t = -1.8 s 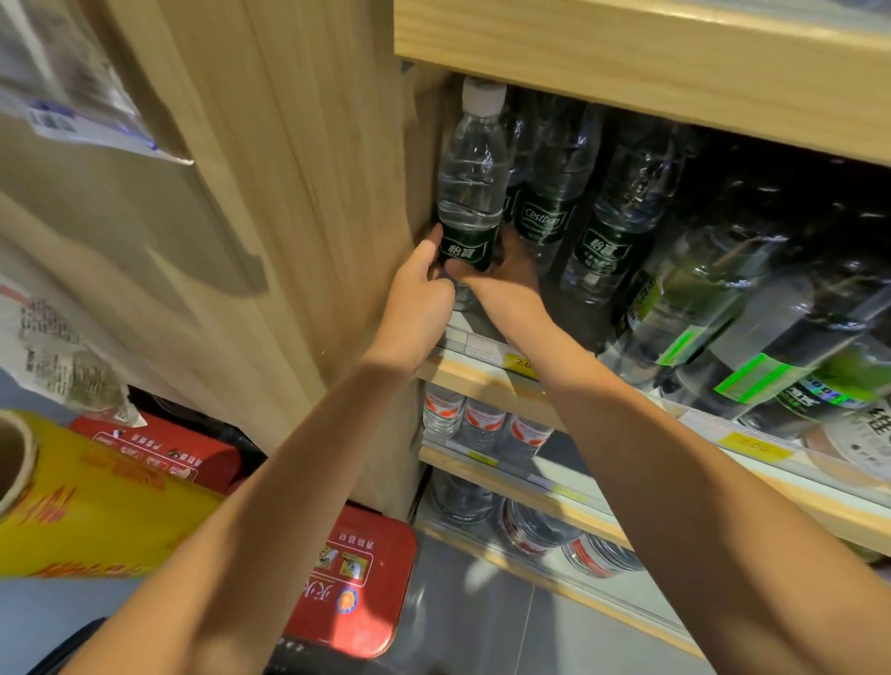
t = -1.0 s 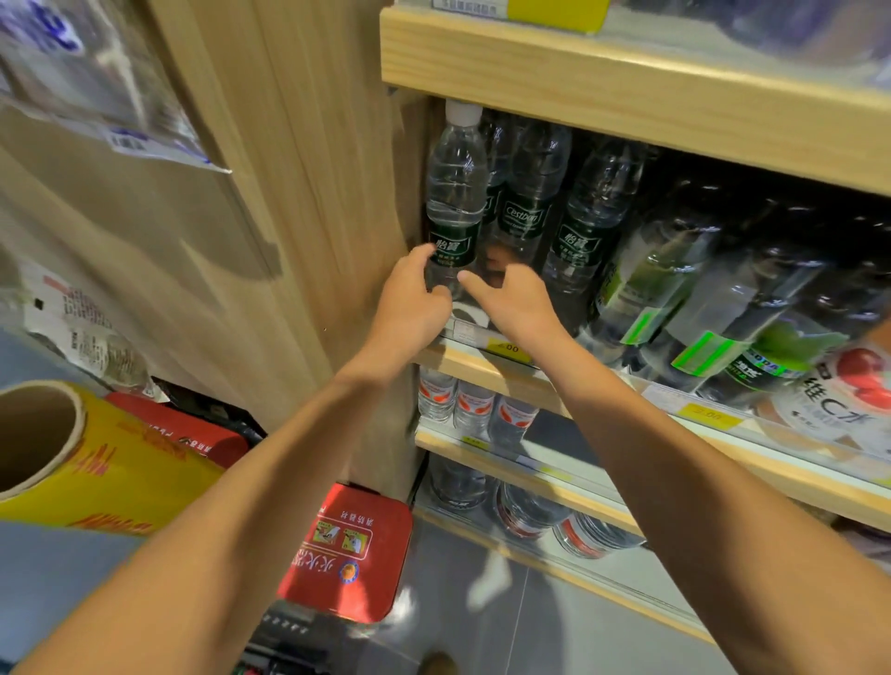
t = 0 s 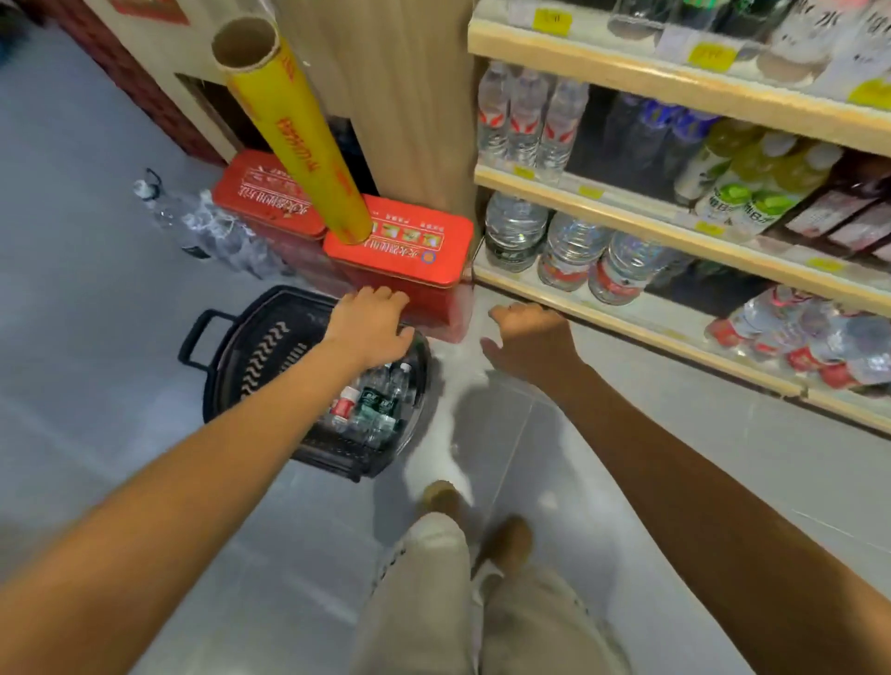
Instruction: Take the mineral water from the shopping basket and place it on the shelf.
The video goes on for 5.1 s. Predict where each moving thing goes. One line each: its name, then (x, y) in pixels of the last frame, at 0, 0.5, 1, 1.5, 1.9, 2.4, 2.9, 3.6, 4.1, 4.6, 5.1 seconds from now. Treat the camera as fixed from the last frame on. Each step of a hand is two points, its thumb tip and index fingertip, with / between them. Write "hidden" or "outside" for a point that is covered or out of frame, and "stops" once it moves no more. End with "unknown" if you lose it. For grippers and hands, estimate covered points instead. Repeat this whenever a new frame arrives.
green-label water bottle with white cap: (373, 401) (373, 401) (373, 401) (373, 401) (369, 401) (334, 400) (277, 383) (392, 338) (568, 177) outside outside
green-label water bottle with white cap: (393, 404) (393, 404) (393, 404) (393, 404) (392, 403) (377, 407) (331, 387) (468, 355) (654, 195) (636, 30) outside
left hand: (411, 326)/(402, 294) (295, 387)/(293, 376) (339, 408)/(340, 397) (382, 390)/(374, 363) (376, 400)/(371, 377) (345, 395)/(336, 371) (282, 363)/(292, 360) (402, 331)/(414, 319) (585, 178)/(571, 174) outside outside
right hand: (498, 360)/(511, 347) (361, 385)/(374, 380) (362, 402)/(373, 399) (387, 400)/(398, 404) (380, 398)/(398, 399) (365, 401)/(384, 403) (318, 379)/(332, 376) (448, 351)/(473, 339) (646, 180)/(655, 178) outside/(655, 2) outside

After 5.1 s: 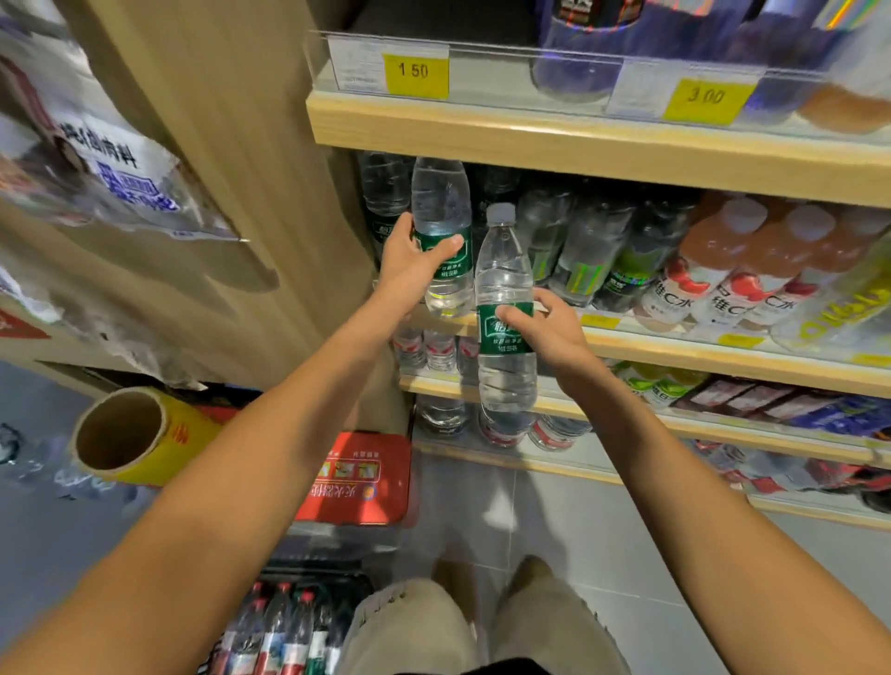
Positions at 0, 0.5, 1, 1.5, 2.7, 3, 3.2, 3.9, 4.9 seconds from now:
green-label water bottle with white cap: (443, 230) (440, 218) (449, 222) (449, 224) (435, 207) stops
green-label water bottle with white cap: (505, 312) (491, 316) (491, 315) (501, 319) (495, 300) (486, 273) (489, 257) (486, 226) (483, 229)
left hand: (456, 239)/(430, 215) (454, 232)/(434, 222) (457, 247)/(432, 229) (469, 267)/(422, 275) (449, 261)/(442, 261) (488, 267)/(485, 256) (494, 248)/(488, 239) (480, 258)/(470, 226) (483, 262)/(463, 230)
right hand: (487, 305)/(514, 290) (479, 309)/(489, 296) (477, 304)/(488, 291) (490, 312)/(497, 299) (489, 300)/(494, 281) (480, 286)/(486, 257) (482, 307)/(494, 274) (471, 267)/(481, 253) (482, 274)/(498, 249)

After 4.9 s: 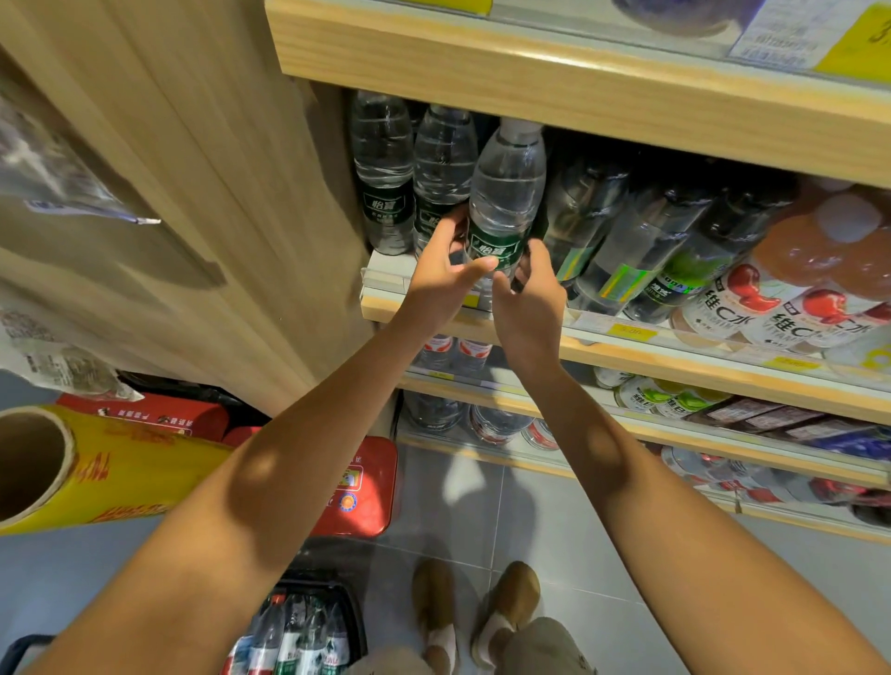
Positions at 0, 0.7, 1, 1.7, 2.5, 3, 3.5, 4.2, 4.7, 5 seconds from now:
left hand: (505, 257)/(478, 212) (510, 259)/(478, 251) (463, 284)/(467, 248) (466, 281)/(484, 245) (475, 341)/(464, 303) (478, 533)/(449, 465) outside outside outside (215, 668)/(197, 632)
right hand: (500, 270)/(520, 238) (520, 302)/(509, 264) (514, 307)/(499, 252) (510, 294)/(500, 267) (515, 331)/(525, 301) (549, 533)/(559, 472) outside outside outside (239, 666)/(270, 644)

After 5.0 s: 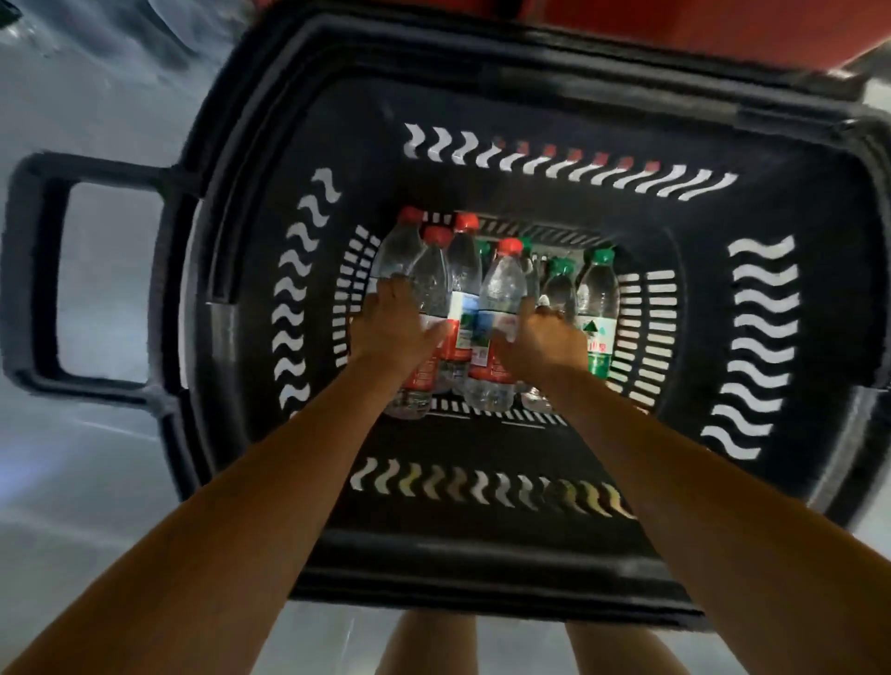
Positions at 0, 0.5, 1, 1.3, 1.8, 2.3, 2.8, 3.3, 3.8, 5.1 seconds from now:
red-label water bottle with red cap: (422, 323) (426, 349) (656, 664) hidden hidden hidden hidden hidden hidden hidden
red-label water bottle with red cap: (497, 327) (517, 348) outside hidden hidden hidden hidden hidden hidden hidden
left hand: (450, 322)/(399, 269) (453, 331)/(433, 299) unknown

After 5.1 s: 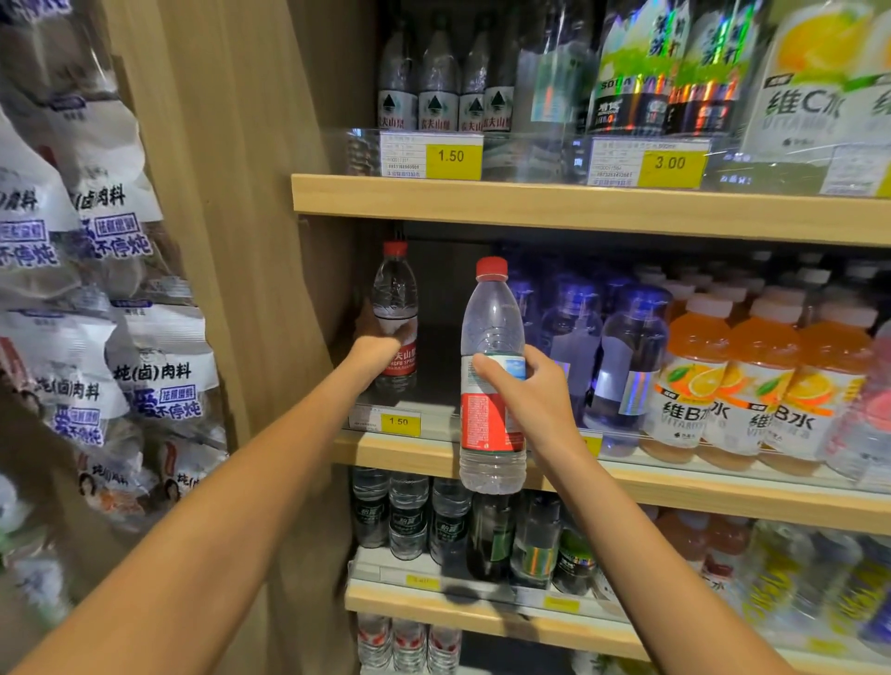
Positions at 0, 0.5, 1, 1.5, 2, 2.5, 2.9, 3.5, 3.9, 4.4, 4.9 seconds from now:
red-label water bottle with red cap: (394, 317) (388, 311) (384, 304) stops
red-label water bottle with red cap: (493, 379) (502, 398) (501, 391) (476, 376) (428, 329) (426, 324) (421, 326) (426, 316) (421, 308) stops
left hand: (416, 324)/(384, 318) (401, 333)/(366, 322) (385, 327)/(367, 322) (396, 317)/(364, 316) (431, 276)/(424, 283) (443, 303)/(425, 300) (417, 337)/(406, 292) (405, 359)/(410, 358) (404, 341)/(412, 334) (398, 346)/(410, 335) (375, 359)/(372, 356)
right hand: (474, 358)/(488, 355) (484, 381)/(496, 371) (484, 376)/(498, 367) (464, 360)/(474, 355) (424, 309)/(441, 300) (428, 346)/(438, 348) (419, 355)/(435, 338) (414, 351)/(435, 343) (411, 345)/(431, 339) (404, 351)/(426, 334) (411, 366)/(418, 368)

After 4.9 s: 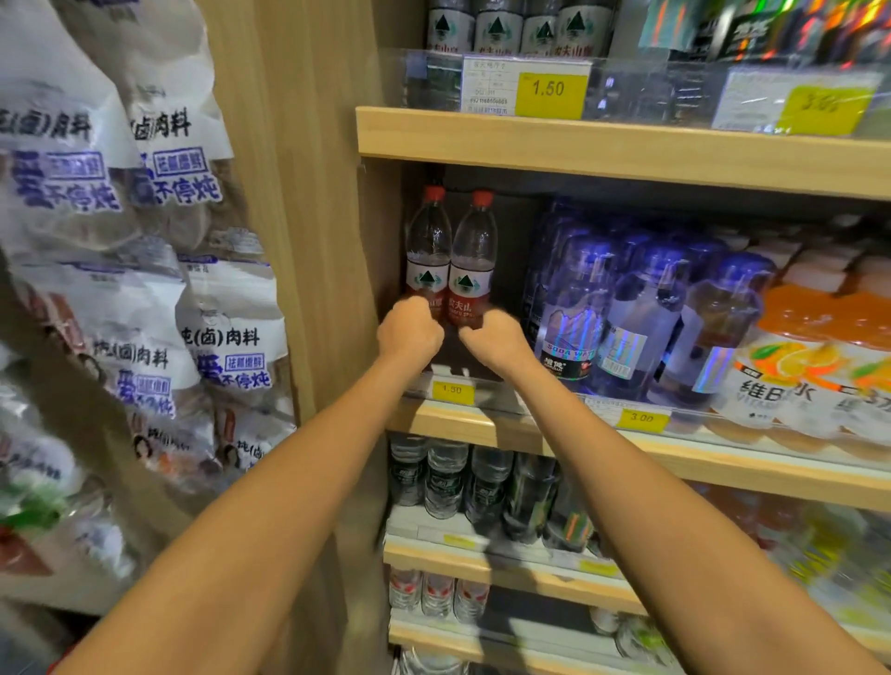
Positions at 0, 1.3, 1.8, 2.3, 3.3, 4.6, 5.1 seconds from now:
left hand: (425, 321)/(421, 317) outside outside outside outside outside outside
right hand: (463, 330)/(468, 332) outside outside outside outside outside outside

